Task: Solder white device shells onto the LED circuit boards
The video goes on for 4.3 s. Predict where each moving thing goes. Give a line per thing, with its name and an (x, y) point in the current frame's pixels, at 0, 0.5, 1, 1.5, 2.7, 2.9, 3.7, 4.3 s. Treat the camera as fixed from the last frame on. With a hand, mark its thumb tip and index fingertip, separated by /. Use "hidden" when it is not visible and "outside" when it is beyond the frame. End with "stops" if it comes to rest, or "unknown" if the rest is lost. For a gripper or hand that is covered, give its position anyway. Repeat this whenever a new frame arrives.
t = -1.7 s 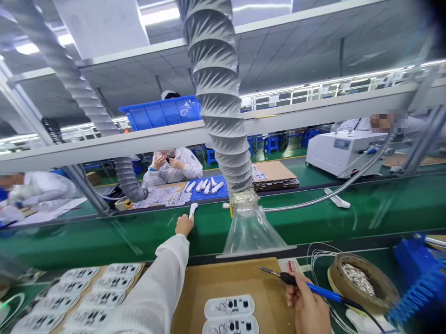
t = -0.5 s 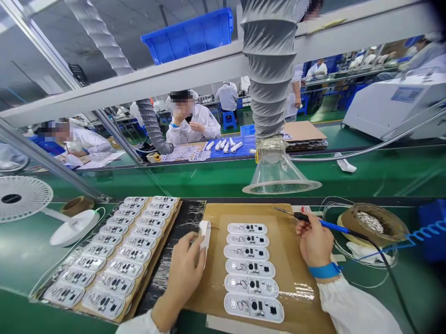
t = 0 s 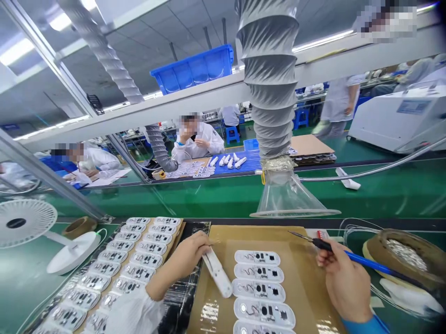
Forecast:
blue soldering iron: (341, 252) (315, 254) (320, 256) (338, 256) (329, 258) (328, 257) stops
white device shell: (217, 272) (280, 255) (292, 262) (281, 241) (276, 235) stops
left hand: (207, 245)/(207, 254) (257, 245)/(261, 253) (279, 261)/(286, 270) (270, 246)/(268, 254) (273, 264)/(275, 257) (276, 267)/(277, 259) (277, 251)/(276, 251) (277, 254)/(279, 247)
right hand: (329, 240)/(324, 242) (297, 244)/(294, 235) (300, 244)/(297, 236) (314, 240)/(312, 232) (315, 250)/(312, 253) (314, 248)/(312, 256) (314, 251)/(312, 253) (316, 252)/(312, 253)

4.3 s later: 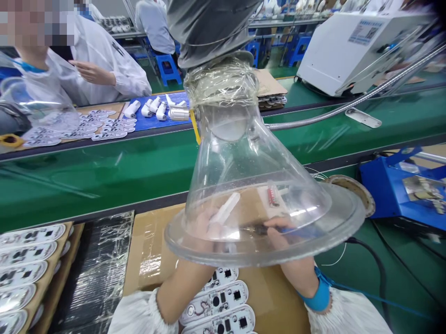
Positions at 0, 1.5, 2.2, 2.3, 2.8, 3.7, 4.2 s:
blue soldering iron: (280, 229) (296, 238) (294, 238) (295, 238) (297, 238) (295, 237) (292, 235)
left hand: (226, 236)/(228, 225) (218, 233)/(221, 239) (218, 233)/(220, 241) (218, 233)/(220, 240) (218, 232)/(220, 240) stops

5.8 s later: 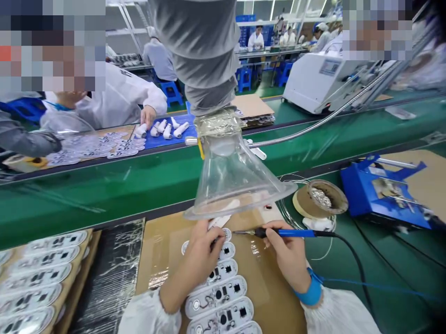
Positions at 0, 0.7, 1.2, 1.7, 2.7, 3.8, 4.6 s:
blue soldering iron: (286, 233) (282, 234) (282, 236) (284, 237) (297, 239) (290, 231) (278, 244)
white device shell: (224, 214) (226, 213) (226, 213) (226, 213) (197, 212) (35, 204) (35, 204)
white device shell: (256, 150) hidden hidden hidden hidden hidden (268, 272)
oval LED circuit board: (207, 241) (207, 241) (207, 241) (207, 241) (198, 235) (70, 198) (70, 198)
left hand: (219, 234)/(223, 242) (221, 233)/(223, 240) (221, 233)/(223, 240) (221, 233)/(223, 241) (192, 222)/(202, 216) unknown
right hand: (266, 227)/(263, 230) (261, 231)/(260, 233) (262, 233)/(260, 233) (263, 235)/(261, 234) (277, 230)/(274, 229) (273, 220)/(267, 213) (250, 237)/(252, 213)

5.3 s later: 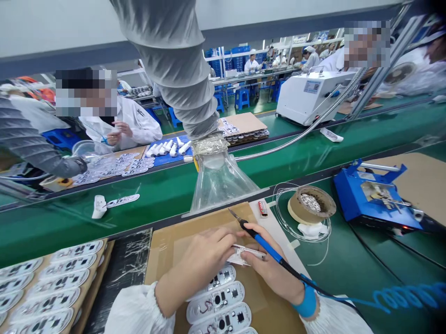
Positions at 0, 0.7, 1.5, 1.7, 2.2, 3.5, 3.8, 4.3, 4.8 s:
blue soldering iron: (268, 249) (265, 235) (288, 238) (290, 243) (284, 250) stops
white device shell: (245, 256) (252, 252) (228, 232) (228, 234) stops
left hand: (235, 247)/(233, 251) (232, 253)/(239, 253) (214, 240)/(218, 248) (215, 247)/(222, 254) (218, 255)/(226, 259) (217, 256)/(225, 259) (217, 255)/(226, 258) stops
right hand: (244, 251)/(245, 226) (252, 251)/(250, 225) (274, 231)/(267, 213) (276, 238)/(266, 226) (268, 247)/(263, 246) stops

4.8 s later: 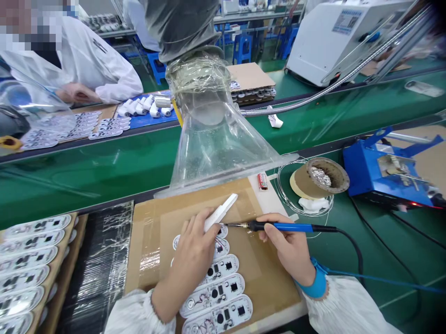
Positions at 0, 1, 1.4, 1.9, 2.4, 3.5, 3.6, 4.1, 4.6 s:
blue soldering iron: (282, 226) (294, 225) (285, 229) (283, 229) (279, 229) (282, 228) (284, 227) (288, 226) (280, 229)
right hand: (263, 222)/(258, 222) (277, 219)/(269, 218) (267, 225)/(261, 226) (265, 226)/(259, 226) (263, 224)/(257, 224) (265, 223)/(259, 223) (267, 222)/(261, 221) (272, 221)/(265, 220) (264, 225)/(258, 225)

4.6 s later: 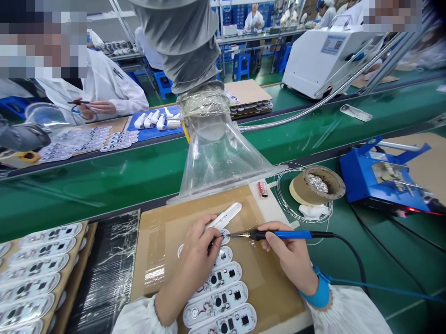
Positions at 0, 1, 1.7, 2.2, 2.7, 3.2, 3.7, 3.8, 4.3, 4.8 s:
blue soldering iron: (281, 235) (286, 233) (286, 234) (286, 235) (292, 233) (292, 233) (289, 235) (289, 235) stops
right hand: (265, 231)/(260, 231) (271, 227)/(264, 229) (269, 230)/(263, 232) (269, 231)/(263, 232) (275, 229)/(269, 229) (274, 229)/(269, 230) (271, 233)/(266, 233) stops

